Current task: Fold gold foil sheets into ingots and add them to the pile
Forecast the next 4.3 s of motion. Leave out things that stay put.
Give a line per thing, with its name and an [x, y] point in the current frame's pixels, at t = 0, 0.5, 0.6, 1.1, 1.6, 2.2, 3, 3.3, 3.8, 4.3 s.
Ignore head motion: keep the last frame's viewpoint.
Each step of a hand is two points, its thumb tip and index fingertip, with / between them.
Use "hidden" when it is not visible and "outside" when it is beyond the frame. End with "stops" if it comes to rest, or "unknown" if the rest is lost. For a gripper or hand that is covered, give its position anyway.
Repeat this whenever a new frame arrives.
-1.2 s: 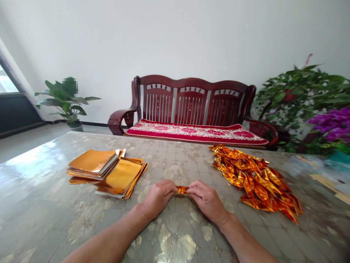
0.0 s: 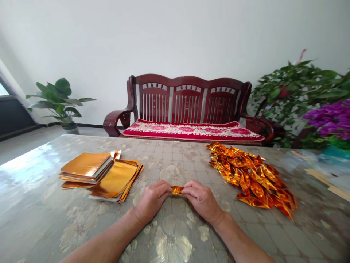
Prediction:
left hand: [170, 190]/[173, 195] [170, 192]/[173, 195] [170, 192]/[173, 195] [170, 192]/[172, 195] [169, 193]/[173, 195] [172, 195]/[174, 197] [176, 195]/[180, 197] stops

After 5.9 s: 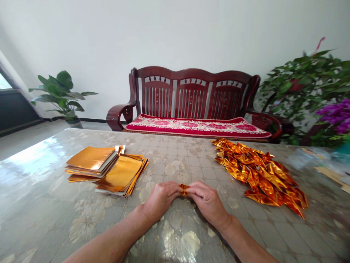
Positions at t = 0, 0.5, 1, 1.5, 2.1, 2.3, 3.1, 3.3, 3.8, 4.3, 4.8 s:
left hand: [183, 193]/[187, 195] [181, 189]/[186, 192] [181, 190]/[186, 193] [181, 190]/[184, 194] [181, 190]/[185, 194] [181, 191]/[185, 194] [180, 191]/[182, 195] [181, 192]/[183, 195] [182, 192]/[181, 197] stops

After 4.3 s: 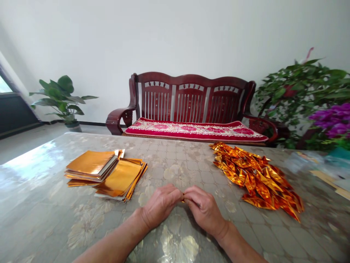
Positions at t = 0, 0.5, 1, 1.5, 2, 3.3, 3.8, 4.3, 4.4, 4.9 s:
left hand: [180, 198]/[179, 205] [179, 196]/[180, 204] [179, 196]/[180, 199] [180, 197]/[181, 201] [180, 196]/[182, 199] [179, 194]/[184, 195] stops
right hand: [187, 199]/[181, 202] [186, 196]/[179, 200] [184, 196]/[179, 197] [183, 198]/[179, 198] [186, 196]/[182, 190] [190, 196]/[183, 195] stops

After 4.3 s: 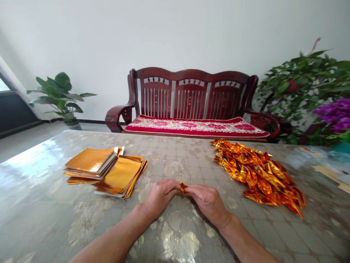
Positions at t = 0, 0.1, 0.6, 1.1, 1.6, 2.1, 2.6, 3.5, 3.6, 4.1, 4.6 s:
left hand: [180, 190]/[185, 192] [179, 190]/[184, 193] [178, 190]/[183, 192] [177, 189]/[181, 191] [175, 188]/[179, 190] [175, 186]/[179, 188] [179, 187]/[183, 191] [177, 188]/[183, 190] [176, 187]/[182, 189] [176, 189]/[183, 189] [178, 191]/[180, 189]

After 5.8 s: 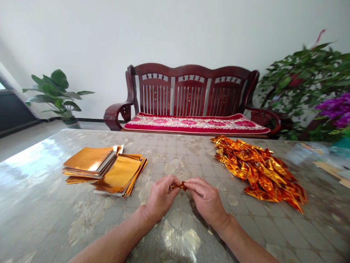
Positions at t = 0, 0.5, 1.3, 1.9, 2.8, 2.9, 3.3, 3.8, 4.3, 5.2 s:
left hand: [177, 187]/[180, 186] [177, 187]/[181, 187] [178, 187]/[181, 185] [176, 186]/[180, 189] [180, 191]/[181, 196] [180, 191]/[181, 197] [182, 191]/[182, 197] [180, 192]/[182, 197] [179, 193]/[180, 199] [174, 190]/[180, 193]
right hand: [191, 187]/[181, 186] [191, 187]/[182, 186] [191, 188]/[182, 185] [191, 194]/[181, 189] [187, 192]/[184, 195] [187, 193]/[184, 195] [185, 194]/[184, 196] [185, 192]/[184, 196] [185, 192]/[183, 196] [191, 191]/[185, 194]

